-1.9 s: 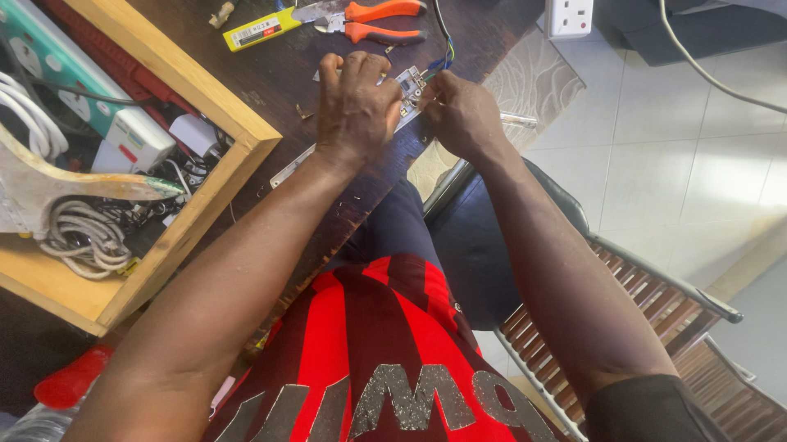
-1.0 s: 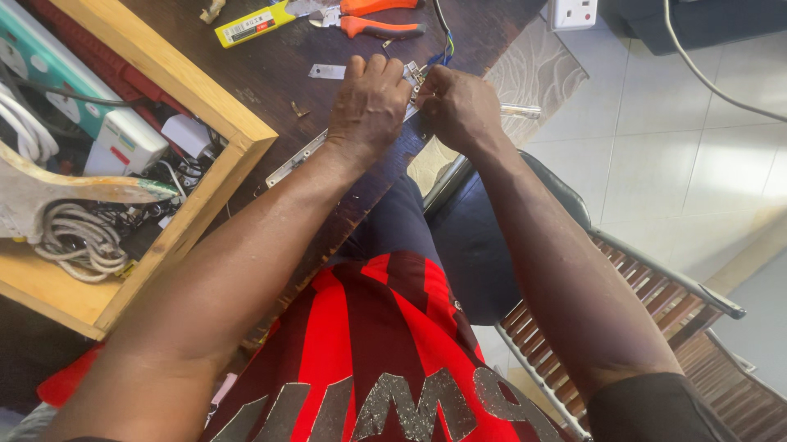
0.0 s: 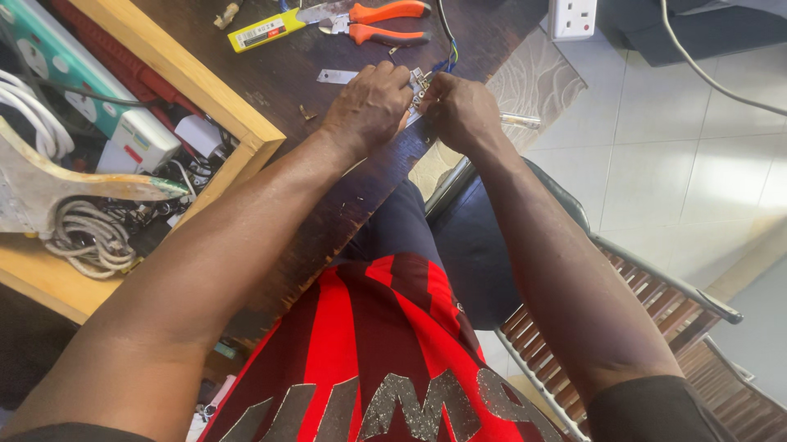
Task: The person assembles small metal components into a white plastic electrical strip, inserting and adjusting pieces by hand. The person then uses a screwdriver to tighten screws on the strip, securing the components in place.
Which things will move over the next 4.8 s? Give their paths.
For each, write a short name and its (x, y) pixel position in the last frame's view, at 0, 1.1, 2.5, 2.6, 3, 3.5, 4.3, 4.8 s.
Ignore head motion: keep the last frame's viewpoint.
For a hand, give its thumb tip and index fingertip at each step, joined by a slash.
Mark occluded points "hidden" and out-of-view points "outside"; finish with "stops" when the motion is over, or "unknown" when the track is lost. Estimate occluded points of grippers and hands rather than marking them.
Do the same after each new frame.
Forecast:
clear-handled tester screwdriver: (498, 118) (469, 121) (463, 108) (463, 104) (455, 101) (454, 89) (473, 65) (476, 48)
left hand: (404, 108)/(399, 103) (382, 79)/(382, 83) (409, 142)/(401, 102) (409, 142)/(403, 104) (408, 145)/(400, 121) (405, 146)/(399, 99) (406, 143)/(399, 102) (405, 149)/(399, 103)
right hand: (426, 105)/(430, 99) (427, 104)/(430, 100) (412, 107)/(409, 93) (415, 100)/(411, 85) (404, 105)/(398, 92) (402, 107)/(400, 91) (418, 77)/(419, 72) (421, 79)/(414, 77)

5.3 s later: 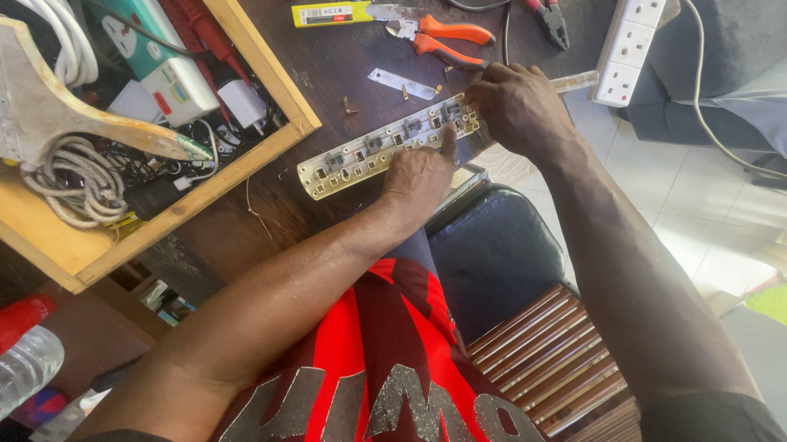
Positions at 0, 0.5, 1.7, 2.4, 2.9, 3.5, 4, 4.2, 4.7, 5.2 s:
clear-handled tester screwdriver: (539, 90) (535, 90) (509, 106) (501, 102) (504, 101) (504, 100) (501, 92) (504, 94) (528, 126) (520, 137)
left hand: (438, 169)/(443, 120) (435, 170)/(443, 123) (441, 168)/(443, 119) (440, 165)/(442, 120) (439, 170)/(438, 123) (441, 167)/(443, 123) (443, 168)/(444, 124) (444, 168)/(442, 125) (444, 161)/(446, 120) (450, 195)/(454, 181)
right hand: (477, 105)/(468, 101) (479, 108)/(468, 104) (456, 124)/(458, 110) (458, 120)/(458, 104) (453, 120)/(450, 101) (453, 115)/(461, 92) (455, 104)/(461, 96) (458, 103)/(456, 98) (486, 111)/(492, 113) (497, 111)/(496, 115)

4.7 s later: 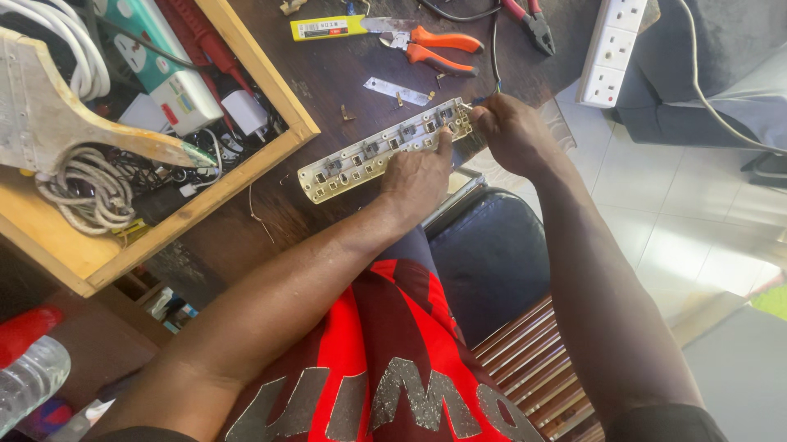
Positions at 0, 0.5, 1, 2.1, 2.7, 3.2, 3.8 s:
white plastic socket strip: (385, 150) (385, 150) (383, 149) (385, 148) (394, 150) (398, 152) (404, 151)
clear-handled tester screwdriver: (516, 126) (510, 137) (462, 146) (472, 100) (470, 140) (476, 187) (473, 190)
small brass contact piece: (398, 98) (398, 98) (398, 98) (396, 101) (387, 135) hidden hidden
left hand: (438, 162)/(439, 123) (444, 194)/(448, 181) (387, 167)/(387, 157) (392, 104)/(386, 106) (397, 130)/(388, 129) (397, 158)/(392, 155) (403, 119)/(416, 113)
right hand: (476, 113)/(483, 115) (487, 113)/(486, 117) (444, 140)/(442, 129) (443, 89)/(453, 89) (431, 124)/(426, 126) (449, 159)/(448, 158) (447, 164)/(438, 153)

